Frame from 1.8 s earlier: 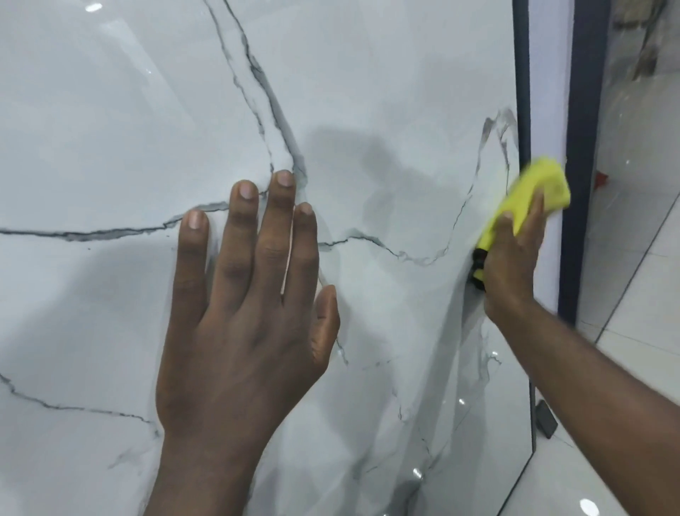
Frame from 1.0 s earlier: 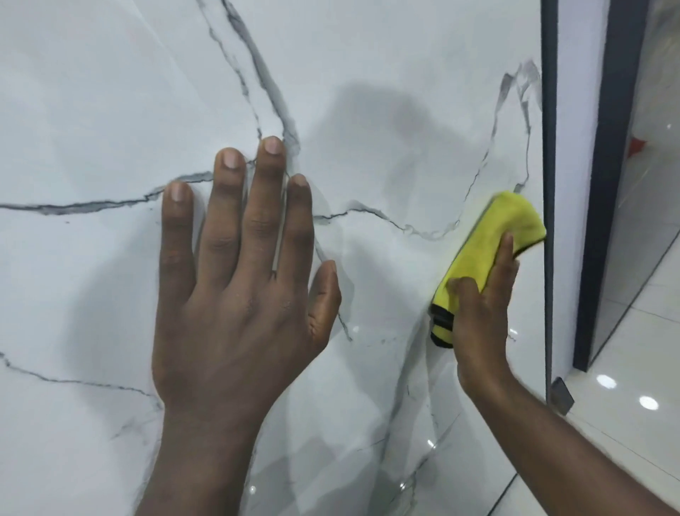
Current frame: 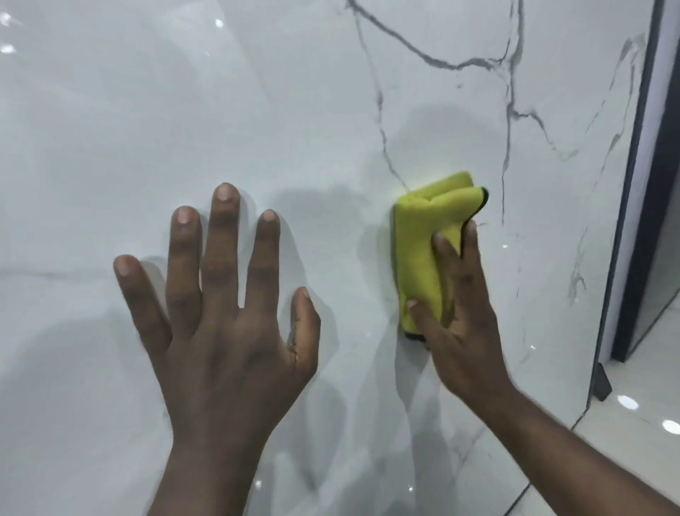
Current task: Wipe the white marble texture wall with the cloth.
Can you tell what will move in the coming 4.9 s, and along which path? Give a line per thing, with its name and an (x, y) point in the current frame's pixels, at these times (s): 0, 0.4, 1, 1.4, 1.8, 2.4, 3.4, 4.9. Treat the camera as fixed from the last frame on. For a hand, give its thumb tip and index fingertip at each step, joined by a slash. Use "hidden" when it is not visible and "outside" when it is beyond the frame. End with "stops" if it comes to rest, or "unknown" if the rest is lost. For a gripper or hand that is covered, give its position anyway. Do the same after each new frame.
yellow cloth with black trim: (431, 247) (395, 266) (421, 311) (333, 372) (36, 492) (73, 500) outside hidden
left hand: (281, 292)/(248, 226) (265, 319)/(228, 255) (264, 316)/(226, 256) (157, 414)/(124, 360) outside outside outside unknown
right hand: (422, 298)/(453, 235) (392, 321)/(425, 260) (377, 346)/(420, 286) (298, 417)/(332, 351) outside/(29, 502) outside/(82, 483) outside unknown

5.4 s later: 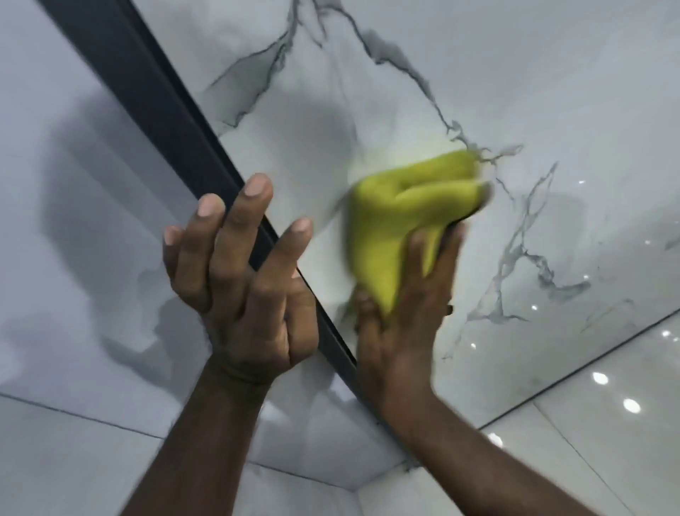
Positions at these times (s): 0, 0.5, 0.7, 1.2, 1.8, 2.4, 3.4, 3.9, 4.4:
yellow cloth with black trim: (409, 226) (502, 185) (672, 107) outside outside outside outside outside outside
left hand: (284, 262)/(303, 214) (418, 197)/(439, 126) (474, 164)/(494, 92) (575, 140)/(601, 52) outside outside outside outside outside
right hand: (358, 301)/(405, 247) (476, 243)/(529, 177) (625, 129)/outside outside outside outside outside outside outside

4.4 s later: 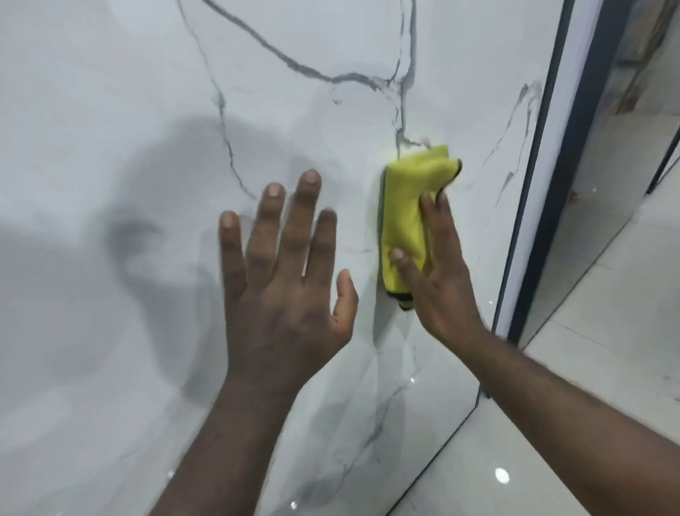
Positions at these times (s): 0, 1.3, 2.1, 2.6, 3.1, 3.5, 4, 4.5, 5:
yellow cloth with black trim: (412, 218) (527, 196) (501, 272) (502, 279) (486, 289) (473, 233) (453, 219) (447, 271) (466, 322)
left hand: (331, 261)/(314, 206) (442, 185)/(456, 139) (447, 239)/(465, 201) (441, 238)/(461, 203) (450, 233)/(466, 202) (416, 222)/(408, 189) (377, 254)/(376, 222) (377, 258)/(384, 228) (368, 259)/(377, 229)
right hand: (404, 252)/(436, 200) (516, 193)/(538, 186) (492, 276)/(516, 256) (498, 283)/(516, 274) (480, 296)/(495, 285) (462, 252)/(487, 216) (442, 229)/(467, 206) (432, 292)/(458, 264) (455, 327)/(474, 313)

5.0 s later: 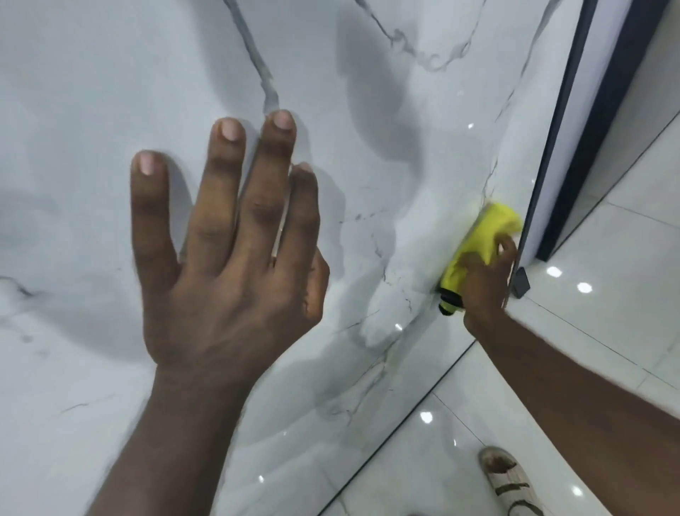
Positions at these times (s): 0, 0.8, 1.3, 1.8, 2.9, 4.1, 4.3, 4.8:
yellow cloth with black trim: (478, 251) (354, 231) (337, 259) (396, 256) (357, 287) (280, 337) (364, 357) (374, 380)
left hand: (278, 228)/(274, 178) (14, 401)/outside outside (217, 358)/(209, 299) (77, 456)/(21, 401) (111, 470)/(79, 429) (151, 446)/(116, 419) (148, 436)/(120, 418)
right hand: (463, 261)/(491, 238) (344, 249)/(384, 195) (314, 265)/(362, 203) (385, 287)/(426, 248) (334, 304)/(378, 258) (273, 379)/(299, 336) (348, 370)/(383, 338) (372, 380)/(394, 363)

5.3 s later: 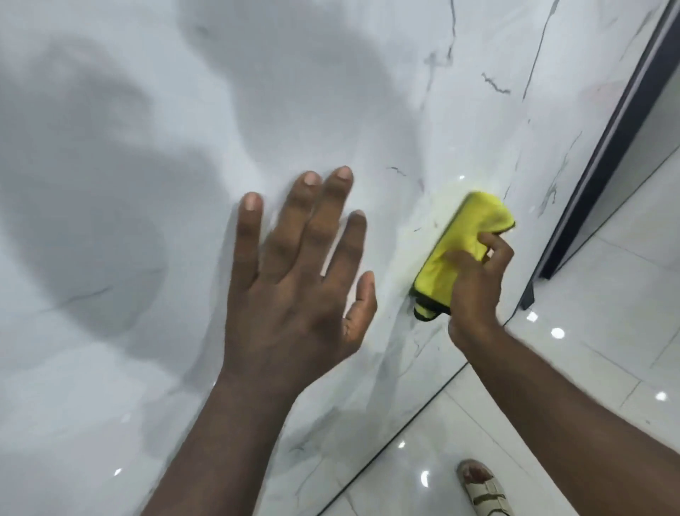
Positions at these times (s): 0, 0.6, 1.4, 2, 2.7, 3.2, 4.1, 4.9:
yellow cloth with black trim: (459, 250) (325, 198) (418, 290) (422, 316) (317, 232) (238, 329) (323, 310) (220, 337)
left hand: (349, 261)/(340, 212) (208, 315)/(204, 267) (326, 314)/(347, 266) (324, 313)/(346, 272) (63, 398)/(17, 334) (96, 406)/(82, 346) (176, 419)/(161, 374) outside
right hand: (451, 252)/(474, 231) (313, 253)/(334, 187) (418, 293)/(452, 275) (428, 313)/(454, 305) (287, 253)/(355, 204) (222, 366)/(261, 309) (299, 302)/(361, 266) (200, 365)/(267, 323)

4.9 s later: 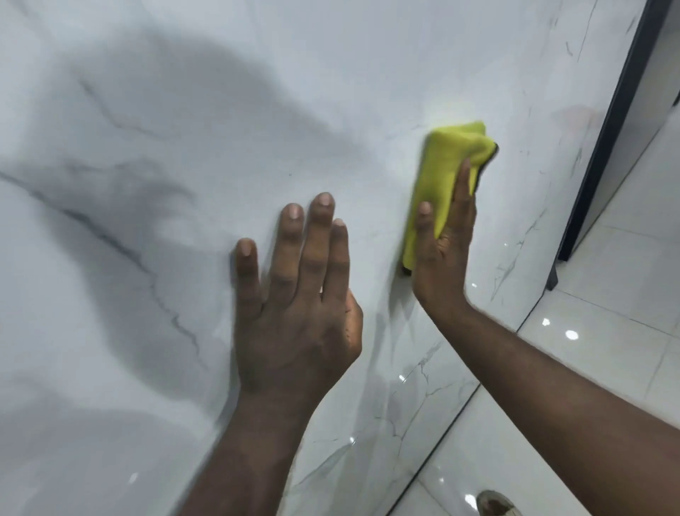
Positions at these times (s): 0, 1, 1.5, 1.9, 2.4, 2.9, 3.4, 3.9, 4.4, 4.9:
yellow cloth with black trim: (443, 191) (331, 213) (420, 262) (443, 340) (259, 281) (244, 307) (405, 380) (199, 366) outside (364, 430)
left hand: (333, 285)/(329, 223) (259, 342)/(211, 278) (284, 349)/(278, 291) (280, 348)/(263, 289) (144, 447)/(88, 381) (135, 469)/(73, 415) (221, 410)/(192, 364) outside outside outside/(59, 492)
right hand: (436, 208)/(474, 178) (313, 259)/(350, 192) (410, 269)/(446, 241) (446, 323)/(467, 322) (221, 315)/(274, 239) (226, 348)/(269, 283) (402, 366)/(430, 362) (168, 379)/(240, 311) outside (362, 418)/(394, 411)

